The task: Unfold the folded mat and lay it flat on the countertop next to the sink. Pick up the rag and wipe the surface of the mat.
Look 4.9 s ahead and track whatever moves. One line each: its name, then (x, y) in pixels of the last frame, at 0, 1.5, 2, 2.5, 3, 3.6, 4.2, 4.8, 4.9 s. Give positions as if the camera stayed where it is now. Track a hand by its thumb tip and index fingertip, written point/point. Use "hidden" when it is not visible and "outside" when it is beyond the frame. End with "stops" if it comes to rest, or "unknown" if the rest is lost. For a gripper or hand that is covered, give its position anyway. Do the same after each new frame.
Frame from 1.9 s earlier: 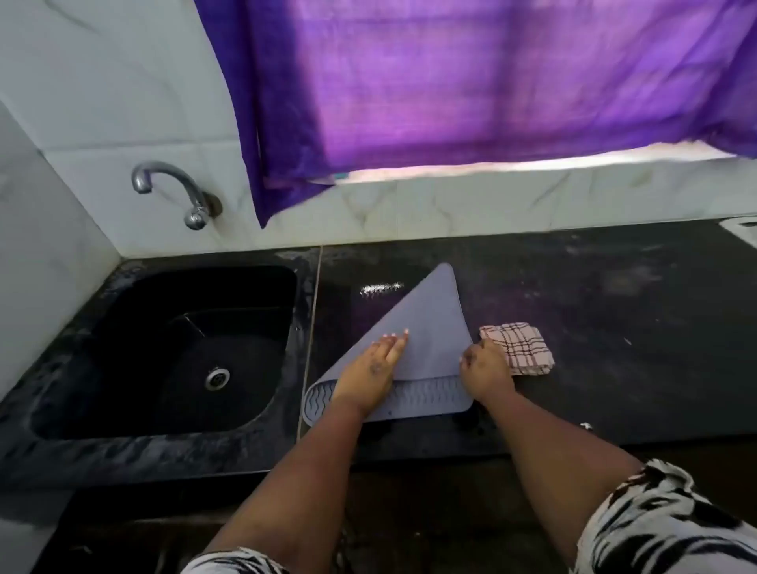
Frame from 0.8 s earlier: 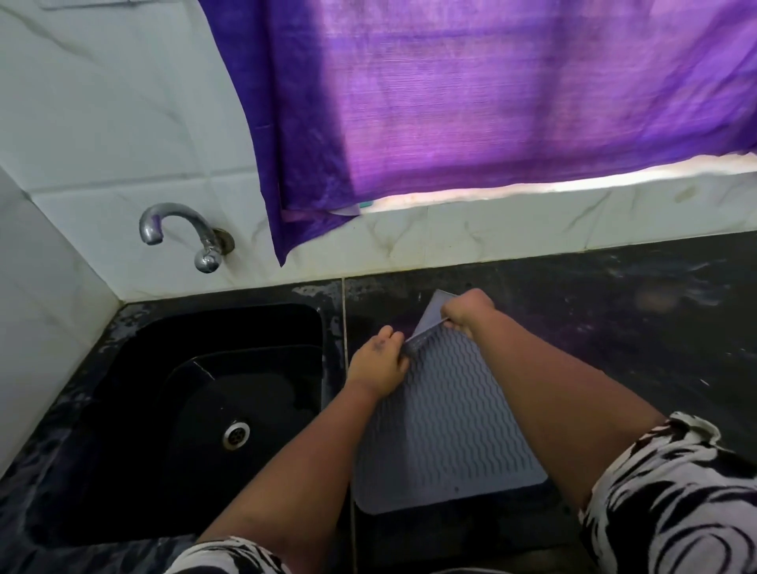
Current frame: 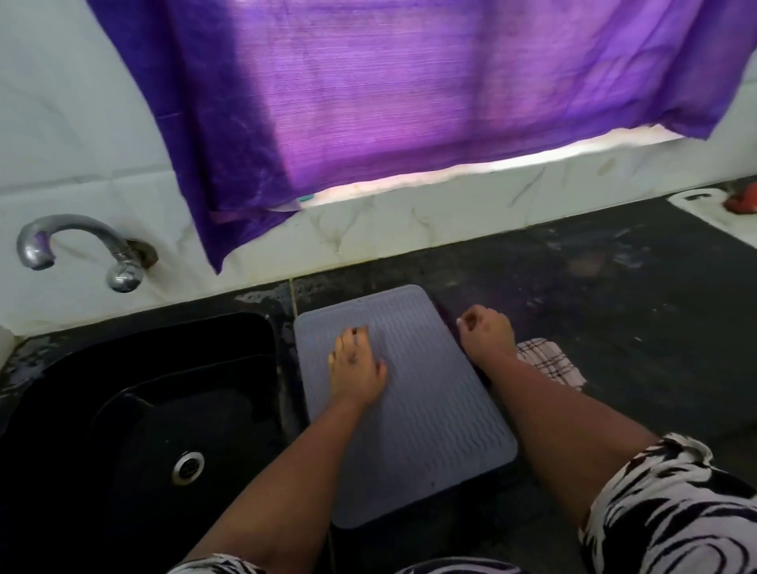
checkered rag: (550, 362) (363, 345) (299, 317) (310, 338) (309, 355) (310, 371) (307, 384) (309, 396) (319, 407)
left hand: (381, 360)/(362, 329) (272, 372)/(267, 377) (283, 331)/(290, 317) (278, 332)/(294, 318) (278, 331)/(294, 315) (287, 347)/(296, 334) (289, 374)/(302, 363) (300, 390)/(309, 379) (297, 392)/(308, 376)
right hand: (462, 318)/(465, 324) (346, 355)/(347, 351) (309, 323)/(304, 310) (311, 347)/(312, 336) (316, 361)/(313, 344) (315, 377)/(315, 365) (324, 395)/(318, 381) (318, 405)/(320, 392) (331, 416)/(327, 394)

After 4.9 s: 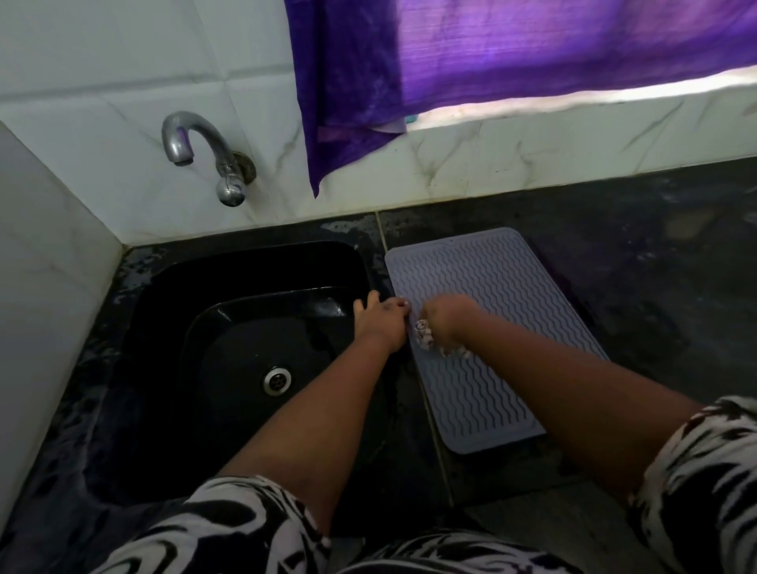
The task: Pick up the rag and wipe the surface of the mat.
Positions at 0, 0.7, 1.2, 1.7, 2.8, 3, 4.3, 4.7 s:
checkered rag: (429, 336) (447, 395) (462, 401) (481, 410) (408, 258) (412, 265) (419, 280) (439, 321)
left hand: (401, 320)/(409, 308) (427, 371)/(426, 353) (429, 381)/(426, 359) (434, 371)/(425, 370) (399, 265)/(396, 252) (396, 266)/(395, 252) (410, 284)/(403, 282) (411, 293)/(402, 276)
right hand: (440, 346)/(431, 326) (454, 400)/(450, 384) (465, 409)/(460, 398) (472, 416)/(470, 394) (412, 256)/(407, 251) (425, 273)/(418, 259) (424, 283)/(424, 271) (442, 326)/(436, 307)

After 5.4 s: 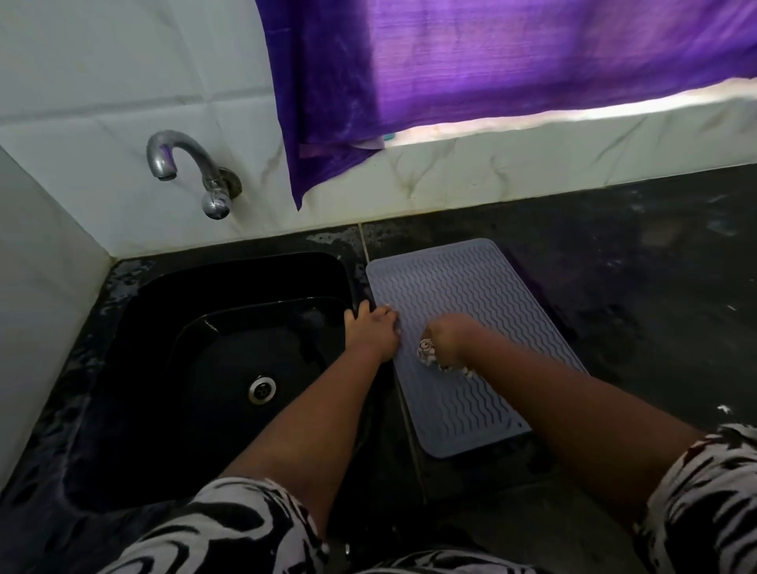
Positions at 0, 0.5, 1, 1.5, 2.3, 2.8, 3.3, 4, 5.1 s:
checkered rag: (431, 354) (424, 356) (459, 435) (456, 430) (477, 415) (431, 269) (410, 266) (408, 269) (447, 328)
left hand: (398, 323)/(395, 312) (411, 362)/(404, 353) (412, 374)/(405, 345) (424, 405)/(417, 387) (428, 413)/(414, 387) (399, 292)/(394, 279) (404, 274)/(401, 258) (404, 275)/(390, 247) (407, 296)/(401, 282)
right hand: (443, 363)/(429, 343) (430, 360)/(422, 349) (469, 447)/(453, 415) (463, 433)/(453, 417) (464, 408)/(462, 388) (431, 271)/(431, 258) (413, 271)/(407, 258) (410, 272)/(405, 260) (444, 326)/(438, 308)

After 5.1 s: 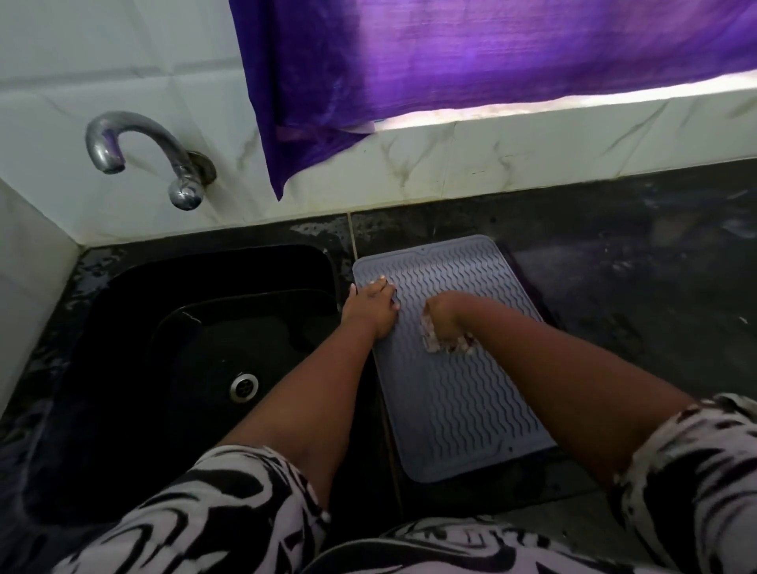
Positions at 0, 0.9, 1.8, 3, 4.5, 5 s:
checkered rag: (438, 335) (440, 353) (466, 434) (447, 270) (447, 304) (450, 326)
left hand: (396, 299)/(390, 281) (427, 414)/(391, 335) (447, 461)/(417, 387) (413, 295)/(397, 265) (409, 278)/(413, 253) (422, 303)/(418, 279)
right hand: (434, 334)/(429, 313) (447, 365)/(439, 342) (471, 439)/(457, 413) (450, 274)/(440, 261) (443, 312)/(441, 295) (460, 336)/(445, 314)

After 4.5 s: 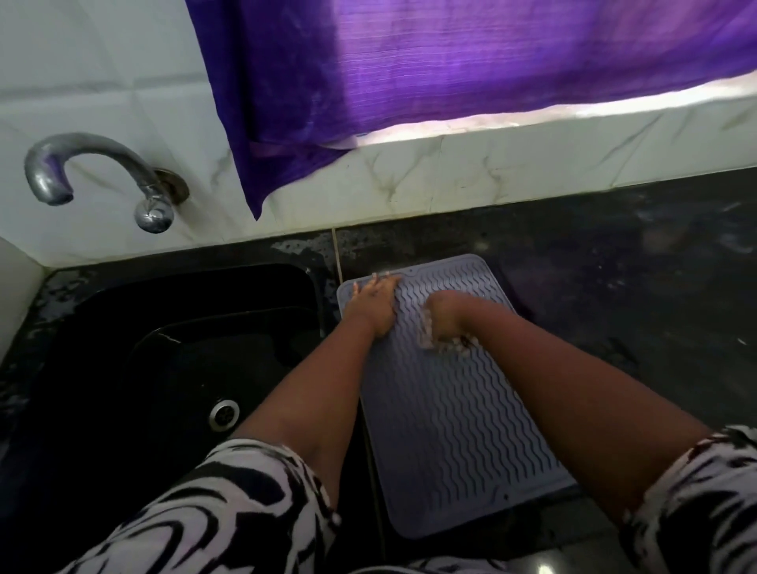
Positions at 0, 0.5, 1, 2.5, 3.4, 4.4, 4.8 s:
checkered rag: (435, 333) (438, 355) (432, 354) (469, 448) (521, 508) (431, 280) (457, 323)
left hand: (396, 302)/(400, 274) (410, 330)/(405, 303) (417, 368)/(413, 351) (449, 437)/(434, 413) (473, 462)/(452, 422) (425, 297)/(418, 270) (428, 299)/(415, 273)
right hand: (430, 341)/(429, 321) (448, 366)/(433, 341) (435, 359)/(433, 350) (477, 458)/(462, 429) (527, 516)/(508, 489) (434, 275)/(428, 268) (456, 324)/(455, 315)

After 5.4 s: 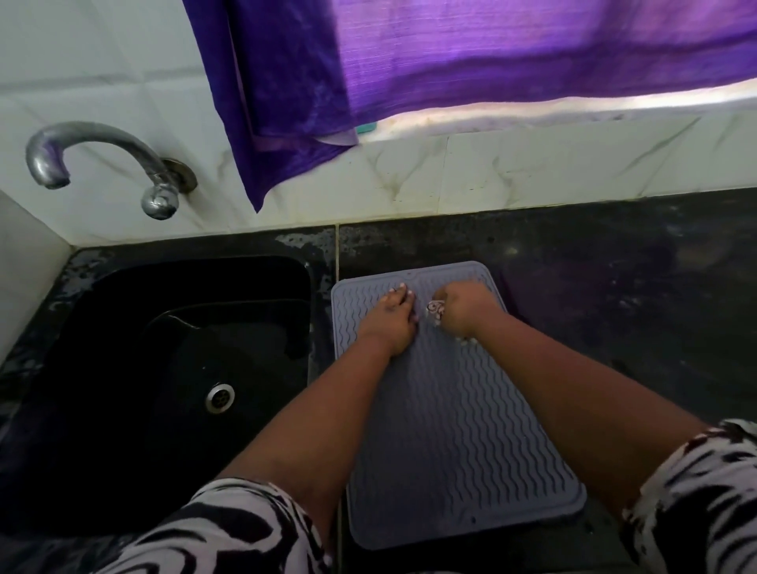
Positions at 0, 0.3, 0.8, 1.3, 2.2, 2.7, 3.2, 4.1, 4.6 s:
checkered rag: (438, 312) (465, 368) (457, 374) (459, 392) (478, 470) (527, 517) (503, 338) (455, 305) (462, 304)
left hand: (415, 313)/(407, 287) (418, 318)/(409, 290) (425, 366)/(416, 337) (444, 406)/(430, 366) (459, 447)/(446, 407) (455, 443)/(444, 404) (441, 342)/(428, 312) (438, 295)/(434, 272) (439, 310)/(431, 289)
right hand: (438, 315)/(436, 306) (461, 362)/(455, 348) (461, 383)/(450, 360) (463, 404)/(456, 399) (487, 478)/(475, 453) (522, 509)/(512, 486) (503, 331)/(494, 304) (452, 302)/(454, 301) (465, 304)/(456, 290)

